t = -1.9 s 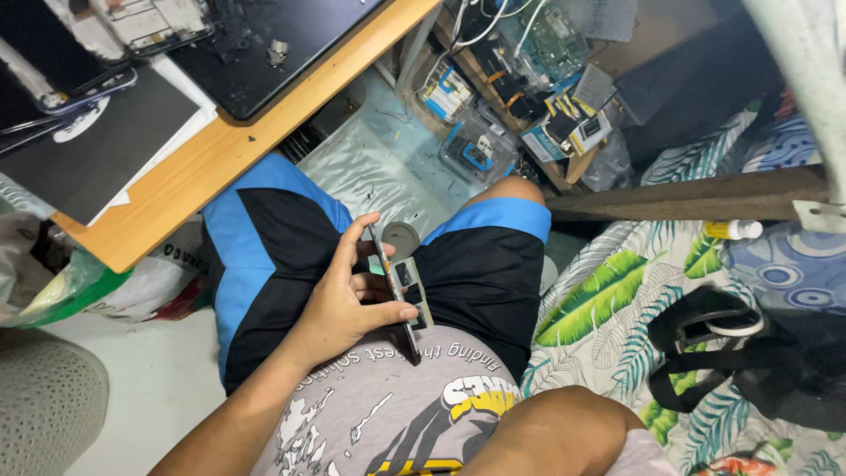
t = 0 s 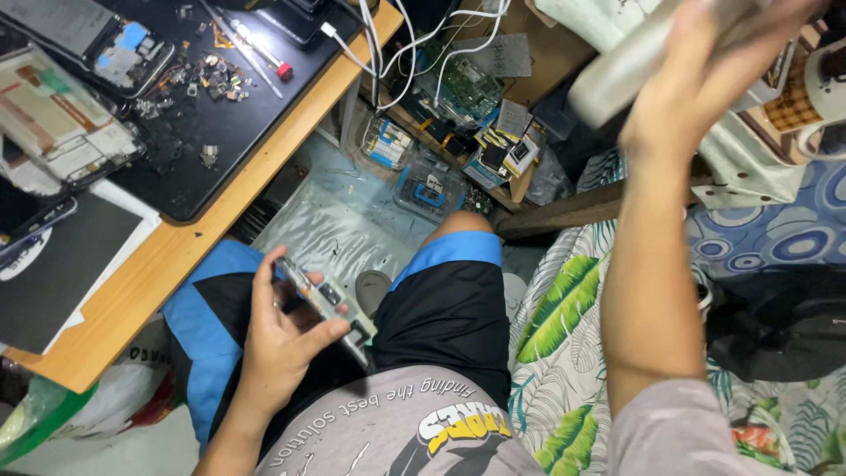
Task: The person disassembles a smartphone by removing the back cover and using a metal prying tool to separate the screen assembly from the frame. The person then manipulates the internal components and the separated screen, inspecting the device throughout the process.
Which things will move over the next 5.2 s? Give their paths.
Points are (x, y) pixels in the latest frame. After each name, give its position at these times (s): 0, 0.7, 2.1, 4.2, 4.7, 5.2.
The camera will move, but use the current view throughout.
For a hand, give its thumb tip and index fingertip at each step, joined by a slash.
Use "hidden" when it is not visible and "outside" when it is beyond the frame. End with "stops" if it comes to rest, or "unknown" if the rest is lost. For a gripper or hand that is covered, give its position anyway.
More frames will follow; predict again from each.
partly disassembled smartphone: (328, 309) (300, 269) (329, 327) (335, 326) (336, 299) (341, 311)
clear bottle with black cap: (654, 56) (365, 318) (381, 315) hidden hidden hidden
left hand: (341, 324)/(284, 250) (352, 277)/(234, 217) (350, 344)/(328, 234) (347, 339)/(326, 239) (349, 312)/(302, 223) (357, 328)/(312, 230)
right hand: (674, 14)/outside (353, 331)/(344, 264) (365, 320)/(344, 261) unknown

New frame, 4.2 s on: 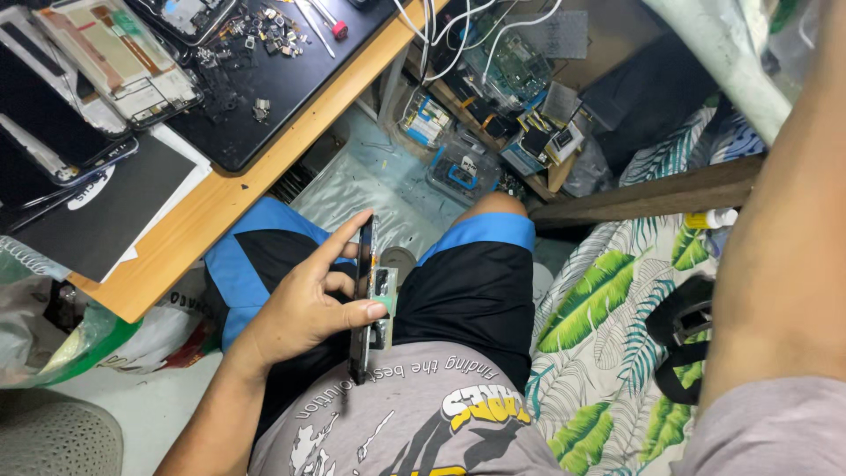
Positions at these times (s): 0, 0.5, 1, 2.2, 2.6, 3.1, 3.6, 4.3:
partly disassembled smartphone: (368, 299) (371, 273) (375, 284) (386, 314) (386, 312) stops
flat metal prying tool: hidden hidden hidden (469, 273) (467, 275) (468, 277) (468, 276) (462, 249)
left hand: (379, 313)/(365, 213) (384, 286)/(344, 194) (390, 303)/(353, 202) (398, 334)/(375, 228) (400, 333)/(373, 229) stops

